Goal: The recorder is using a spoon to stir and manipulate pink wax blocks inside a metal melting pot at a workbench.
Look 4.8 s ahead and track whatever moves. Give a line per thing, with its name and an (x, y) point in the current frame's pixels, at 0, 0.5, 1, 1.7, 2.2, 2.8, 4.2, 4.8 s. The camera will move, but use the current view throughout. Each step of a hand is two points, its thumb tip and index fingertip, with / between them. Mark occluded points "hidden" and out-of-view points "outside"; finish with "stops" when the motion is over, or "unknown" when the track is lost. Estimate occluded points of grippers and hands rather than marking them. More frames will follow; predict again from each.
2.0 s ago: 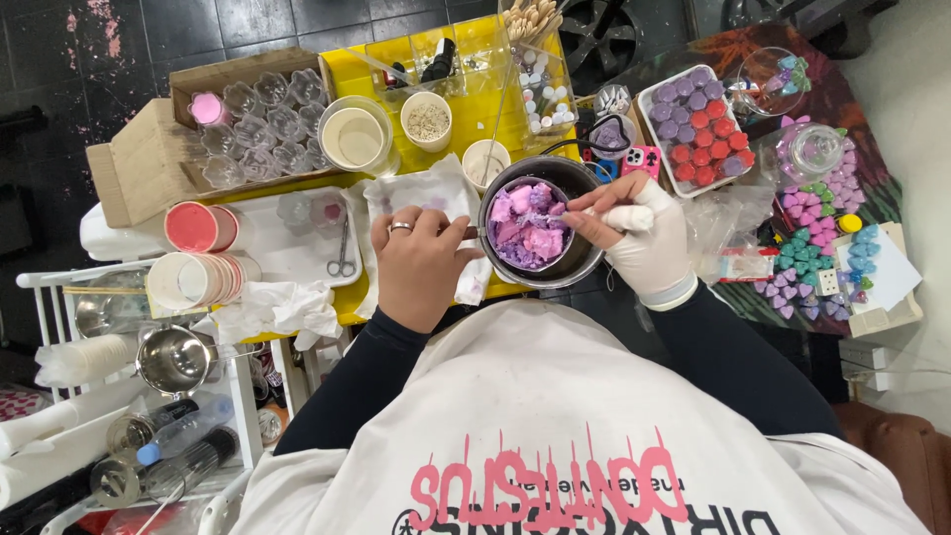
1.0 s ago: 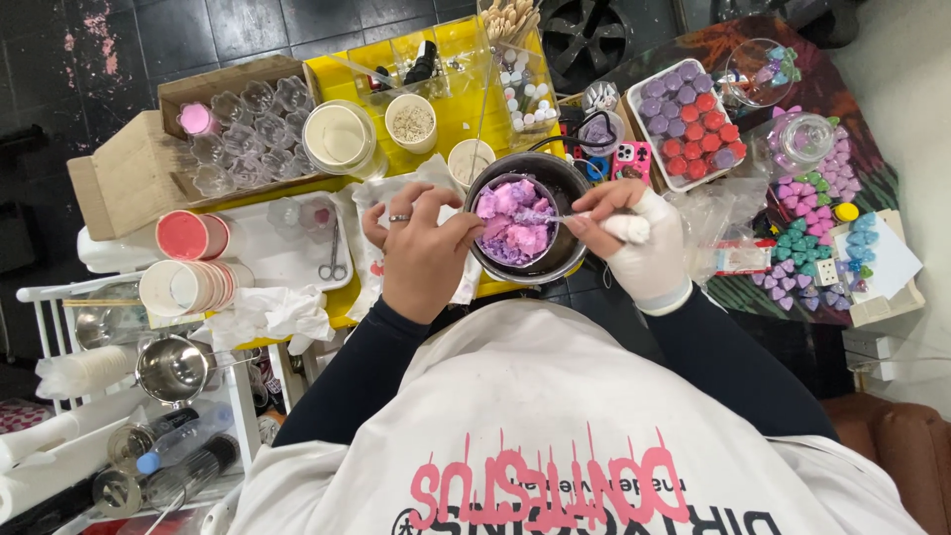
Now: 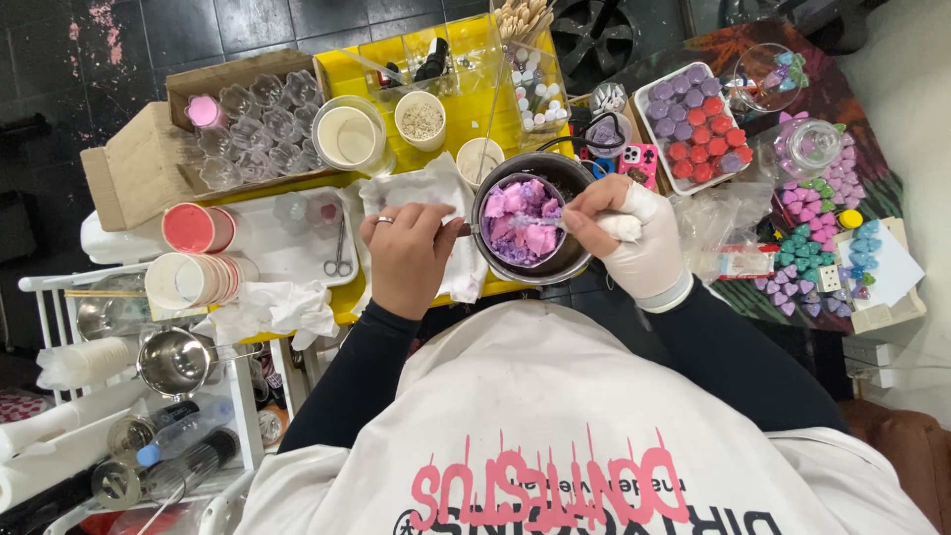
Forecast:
metal spoon with tissue-wrapped handle: (574, 221) (528, 280) (592, 206) (555, 241) (566, 227) (589, 221) (557, 186) (561, 198)
left hand: (459, 221)/(449, 216) (462, 222)/(452, 228) (506, 260)/(481, 207) (457, 234)/(451, 223) (459, 236)/(455, 233) (459, 235)/(455, 232) (545, 209)/(538, 202) (546, 221)/(540, 217)
right hand: (570, 219)/(584, 222) (524, 323)/(540, 314) (590, 210)/(604, 205) (542, 237)/(569, 232) (554, 235)/(578, 235) (593, 235)/(610, 219) (550, 175)/(561, 175) (570, 172)/(577, 174)

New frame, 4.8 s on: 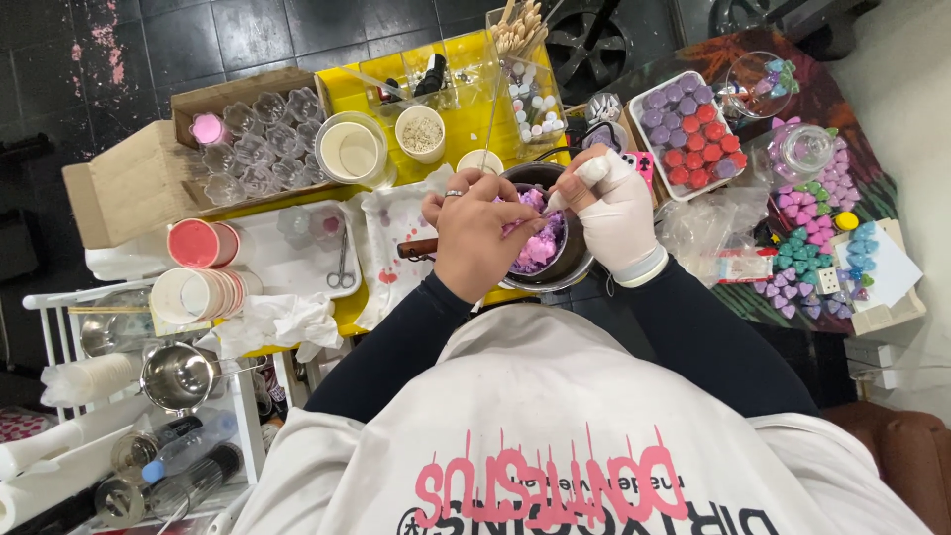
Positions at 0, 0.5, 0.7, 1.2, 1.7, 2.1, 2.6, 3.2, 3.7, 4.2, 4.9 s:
metal spoon with tissue-wrapped handle: (554, 204) (567, 196) (568, 199) (585, 205) (585, 206) (584, 207) (585, 207) (578, 209) (559, 232) stops
left hand: (539, 226)/(533, 223) (530, 236)/(526, 234) (531, 238)/(523, 233) (494, 246)/(509, 219) (477, 272)/(485, 248) (496, 246)/(413, 199) (488, 252)/(363, 225) (384, 261)/(375, 222) (389, 258)/(422, 243) (480, 281)/(481, 238) (479, 242)/(407, 198)
right hand: (562, 178)/(569, 180) (584, 159)/(588, 163) (579, 171)/(586, 171) (604, 196)/(605, 194) (606, 199)/(606, 193) (603, 199)/(608, 192) (604, 203)/(606, 195) (593, 211)/(599, 201) (560, 252)/(565, 240) stops

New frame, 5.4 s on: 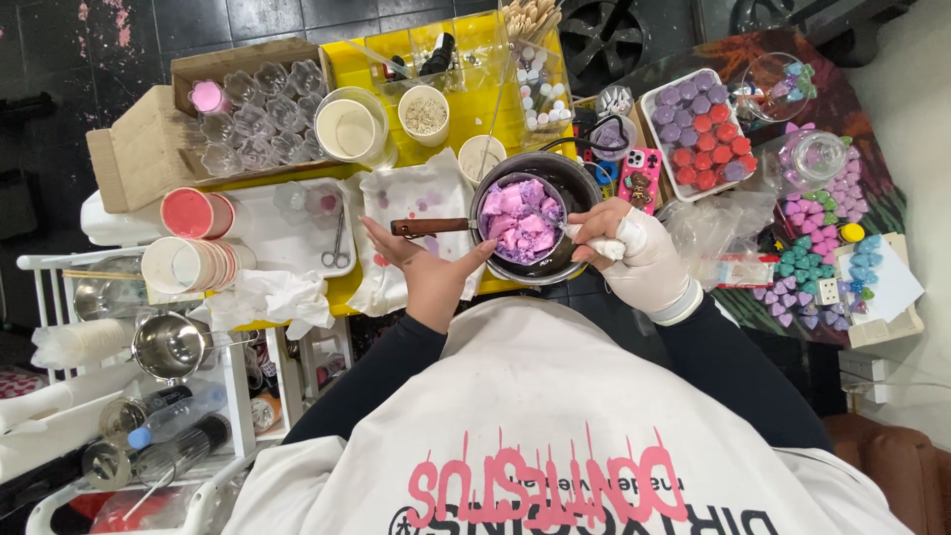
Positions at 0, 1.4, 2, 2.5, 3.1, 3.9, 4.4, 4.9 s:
metal spoon with tissue-wrapped handle: (574, 232) (575, 256) (556, 251) (602, 230) (625, 222) (597, 248) stops
left hand: (492, 245)/(364, 221) (477, 238)/(465, 229) (480, 240)/(468, 230) (493, 247)/(472, 206) (537, 269)/(521, 210) (493, 237)/(497, 232) (504, 290)/(493, 233) (503, 274)/(488, 226)
right hand: (574, 252)/(581, 242) (576, 282)/(582, 269) (563, 275)/(557, 266) (607, 249)/(621, 239) (644, 237)/(652, 225) (596, 256)/(617, 256) (607, 249)/(627, 243) (604, 256)/(624, 248)

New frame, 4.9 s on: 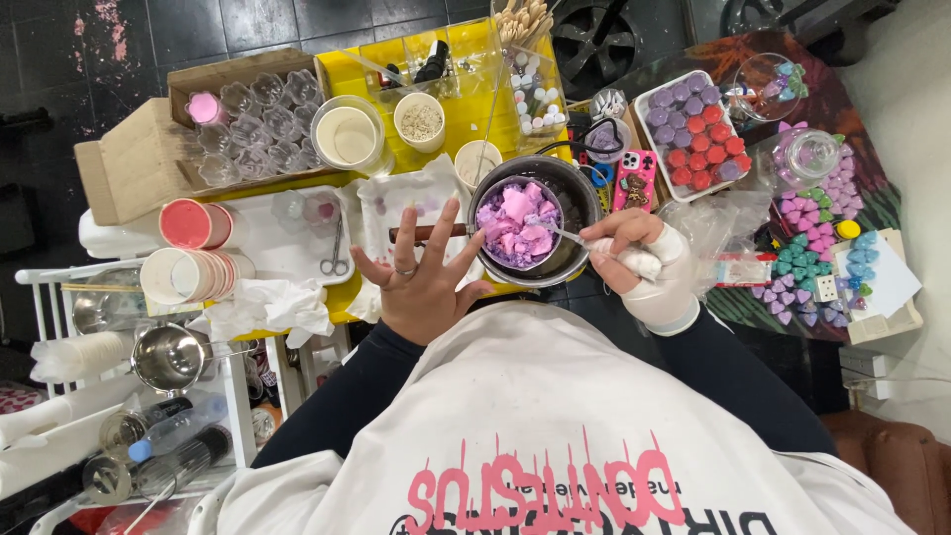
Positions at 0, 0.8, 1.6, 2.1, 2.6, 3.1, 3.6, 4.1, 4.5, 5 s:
metal spoon with tissue-wrapped handle: (594, 245) (551, 255) (585, 231) (567, 234) (552, 250) (579, 225) (546, 241) (565, 240) (561, 244) (561, 212)
left hand: (496, 277)/(480, 229) (440, 235)/(407, 185) (461, 246)/(451, 214) (463, 237)/(458, 230) stops
right hand: (597, 257)/(616, 248) (551, 264)/(562, 264) (578, 231)/(597, 229) (560, 229)/(582, 234) (541, 251)/(574, 261) (572, 223)/(598, 230) (536, 243)/(564, 248) (555, 241)/(580, 249) (551, 241)/(576, 253) (554, 206)/(574, 215)

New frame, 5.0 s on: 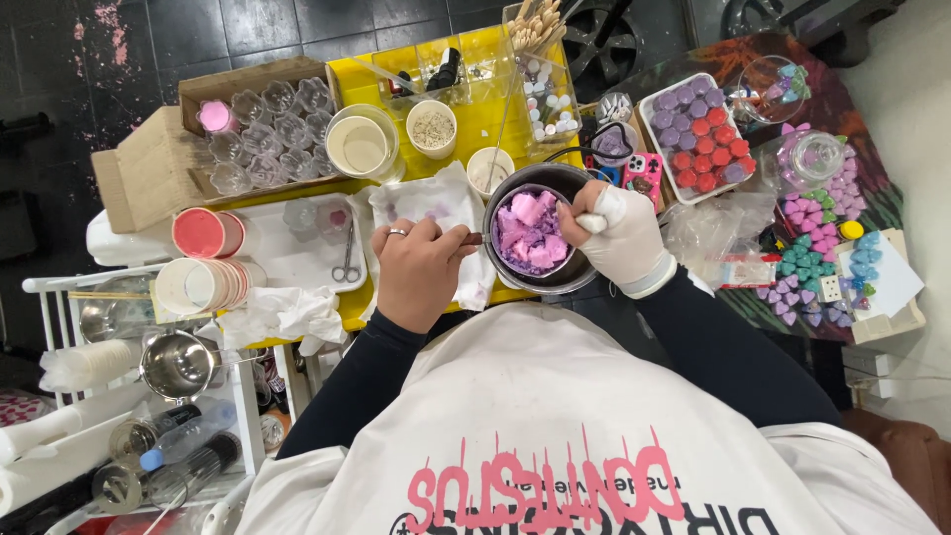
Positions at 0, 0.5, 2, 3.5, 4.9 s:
metal spoon with tissue-wrapped handle: (568, 218) (580, 238) (569, 224) (580, 224) (563, 230)
right hand: (560, 212)/(580, 221) (571, 233)/(606, 251) (561, 229)/(587, 237) (568, 216)/(596, 228) (551, 227)/(577, 237)

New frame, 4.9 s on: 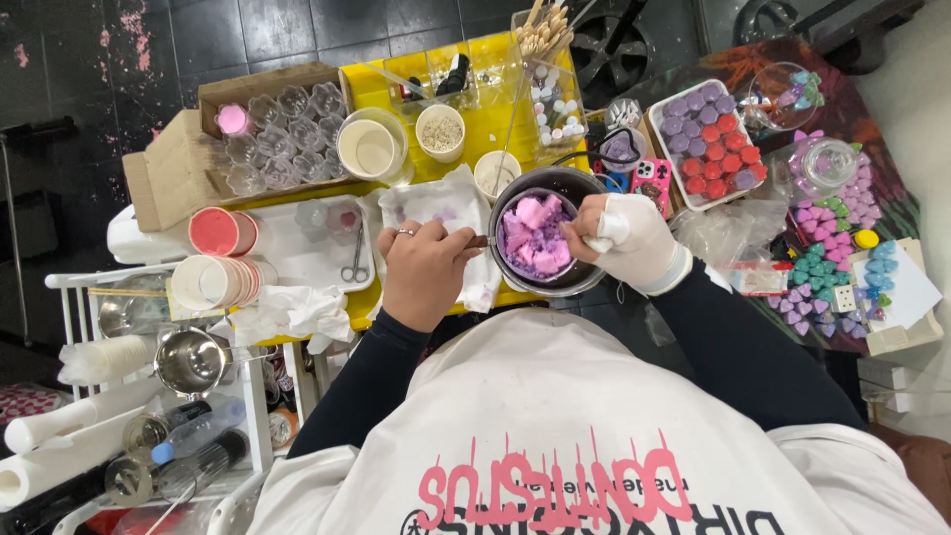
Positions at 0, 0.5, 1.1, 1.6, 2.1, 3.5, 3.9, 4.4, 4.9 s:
metal spoon with tissue-wrapped handle: (574, 232) (573, 230) (577, 235) (571, 242) (560, 233) (589, 215) (584, 224) (574, 231) (578, 218)
right hand: (561, 228)/(587, 238) (563, 230)/(592, 238) (568, 234)/(602, 246) (561, 241)/(592, 250) (555, 236)/(583, 241) (586, 217)/(606, 214) (584, 233)/(611, 231) (569, 241)/(599, 237) (573, 225)/(598, 225)

